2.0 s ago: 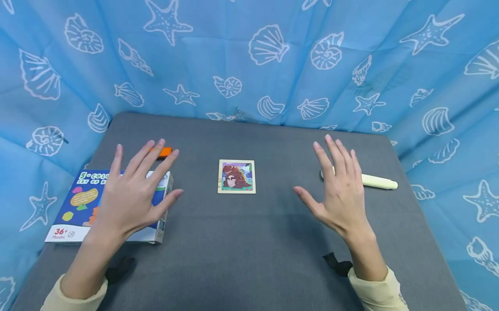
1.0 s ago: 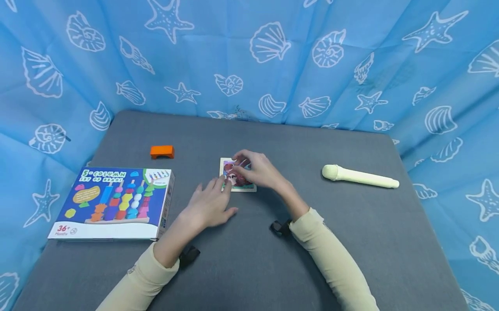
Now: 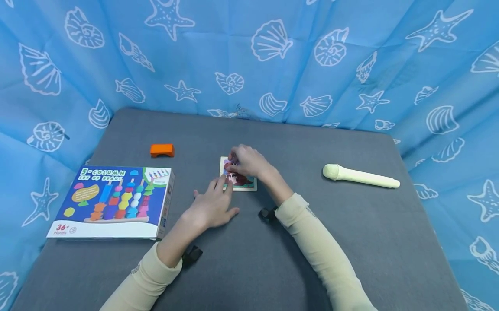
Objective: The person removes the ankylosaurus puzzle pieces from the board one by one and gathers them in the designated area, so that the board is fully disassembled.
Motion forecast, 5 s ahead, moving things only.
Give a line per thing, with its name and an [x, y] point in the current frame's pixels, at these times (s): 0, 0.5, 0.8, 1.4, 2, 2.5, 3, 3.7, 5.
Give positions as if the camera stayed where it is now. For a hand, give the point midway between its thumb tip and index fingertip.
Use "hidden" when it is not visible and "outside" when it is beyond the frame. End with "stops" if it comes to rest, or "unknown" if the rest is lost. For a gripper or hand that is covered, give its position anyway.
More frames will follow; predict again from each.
purple and brown corner puzzle piece: [228, 163] [229, 163] [228, 163] [254, 158] [267, 158] stops
right hand: [233, 165] [233, 165] [233, 162] [260, 156] [275, 155] [271, 155] [246, 163] [237, 166] [246, 164]

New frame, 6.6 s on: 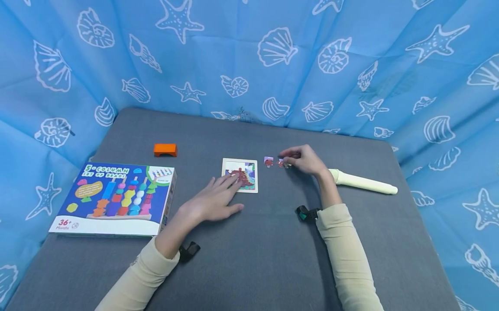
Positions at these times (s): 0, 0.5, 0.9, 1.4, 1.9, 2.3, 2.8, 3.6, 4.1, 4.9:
purple and green corner puzzle piece: [249, 167] [249, 167] [249, 167] [249, 169] [250, 167] [249, 165] [262, 167] [297, 166] stops
right hand: [287, 158] [274, 159] [253, 167] [251, 170] [252, 166] [253, 164] [269, 163] [302, 162] [302, 160] [269, 165]

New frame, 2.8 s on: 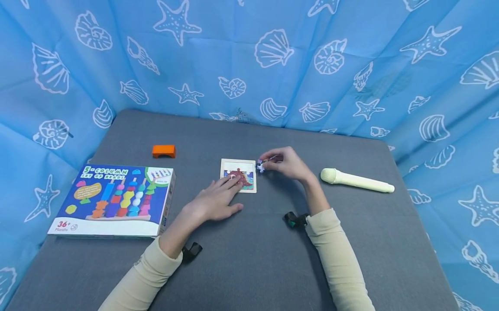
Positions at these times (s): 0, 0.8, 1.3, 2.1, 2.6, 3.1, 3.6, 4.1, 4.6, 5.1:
purple and green corner puzzle piece: [260, 167] [295, 166] stops
blue and brown dinosaur head puzzle piece: [228, 174] [228, 174] [228, 174] [228, 174] [228, 174] [228, 174] [228, 174] [234, 174] [261, 174] [267, 175]
right hand: [267, 163] [300, 162] [300, 159] [267, 165] [240, 171] [232, 173] [232, 174] [240, 171] [267, 171] [273, 173]

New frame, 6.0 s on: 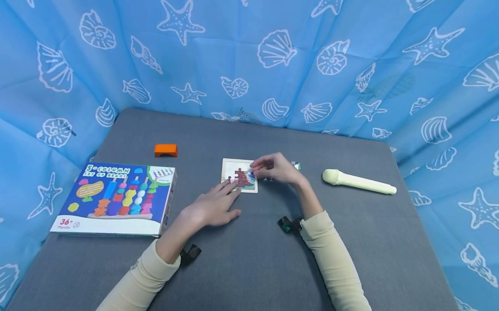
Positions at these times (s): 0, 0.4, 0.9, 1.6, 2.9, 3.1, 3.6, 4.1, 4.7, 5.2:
brown dinosaur body puzzle piece: [240, 175] [240, 175] [240, 175] [244, 173] [286, 178] stops
right hand: [258, 170] [247, 172] [244, 172] [249, 170] [290, 175] [291, 173] [279, 172] [261, 174] [252, 175] [253, 175]

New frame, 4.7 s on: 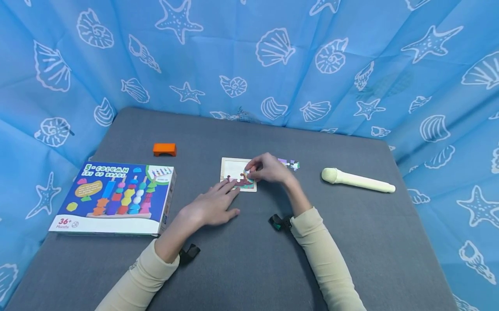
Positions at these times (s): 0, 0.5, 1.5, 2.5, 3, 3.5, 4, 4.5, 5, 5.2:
blue edge puzzle piece: [249, 175] [248, 174] [282, 176] [297, 179] stops
green and brown corner puzzle piece: hidden hidden hidden hidden [228, 181] [228, 181] [228, 181] [229, 181] [244, 180] [256, 184]
right hand: [251, 174] [252, 174] [288, 175] [302, 175] [279, 176] [249, 177] [236, 177] [234, 177] [251, 174] [263, 178]

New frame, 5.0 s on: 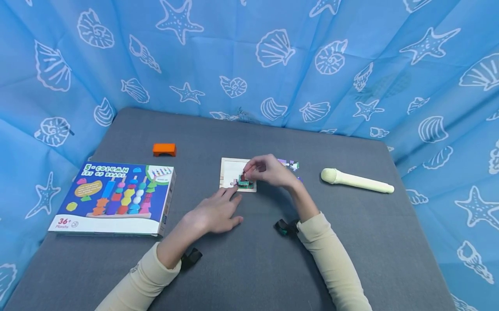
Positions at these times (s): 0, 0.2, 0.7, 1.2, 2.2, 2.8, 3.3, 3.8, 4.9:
green and brown corner puzzle piece: [244, 181] [256, 184] [267, 191] stops
brown and green edge puzzle piece: [236, 183] [236, 183] [236, 183] [236, 183] [236, 183] [238, 184] [237, 183] [253, 180] [283, 195]
right hand: [251, 174] [263, 178] [274, 186] [275, 188] [243, 180] [241, 182] [242, 182] [259, 179] [288, 189]

